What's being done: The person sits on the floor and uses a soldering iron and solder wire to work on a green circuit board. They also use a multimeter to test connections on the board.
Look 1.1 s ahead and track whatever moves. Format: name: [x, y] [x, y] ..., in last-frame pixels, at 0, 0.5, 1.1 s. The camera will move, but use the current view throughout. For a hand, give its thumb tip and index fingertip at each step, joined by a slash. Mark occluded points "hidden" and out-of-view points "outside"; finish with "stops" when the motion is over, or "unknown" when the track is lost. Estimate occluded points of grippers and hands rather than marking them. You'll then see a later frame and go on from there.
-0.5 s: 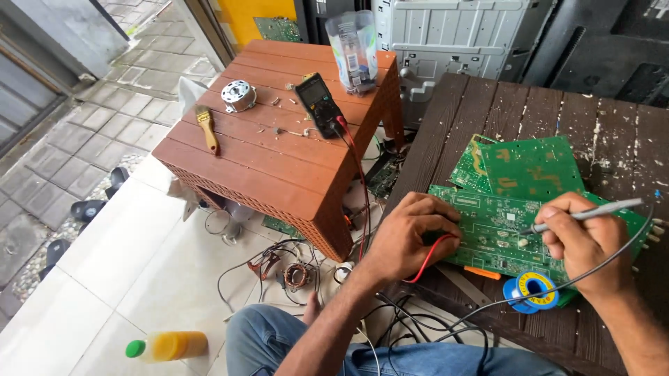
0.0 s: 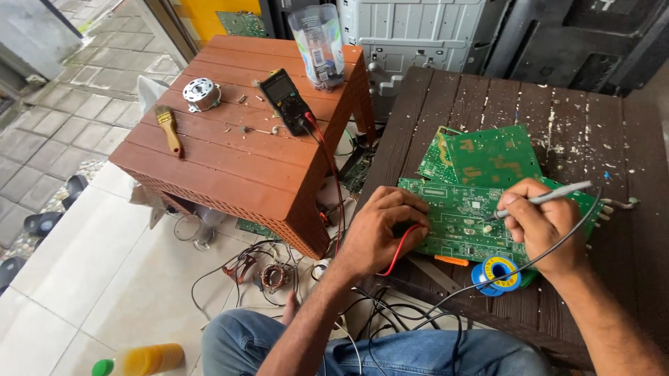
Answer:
right hand: [511, 197]/[503, 214] [511, 197]/[502, 212] [532, 190]/[522, 196]

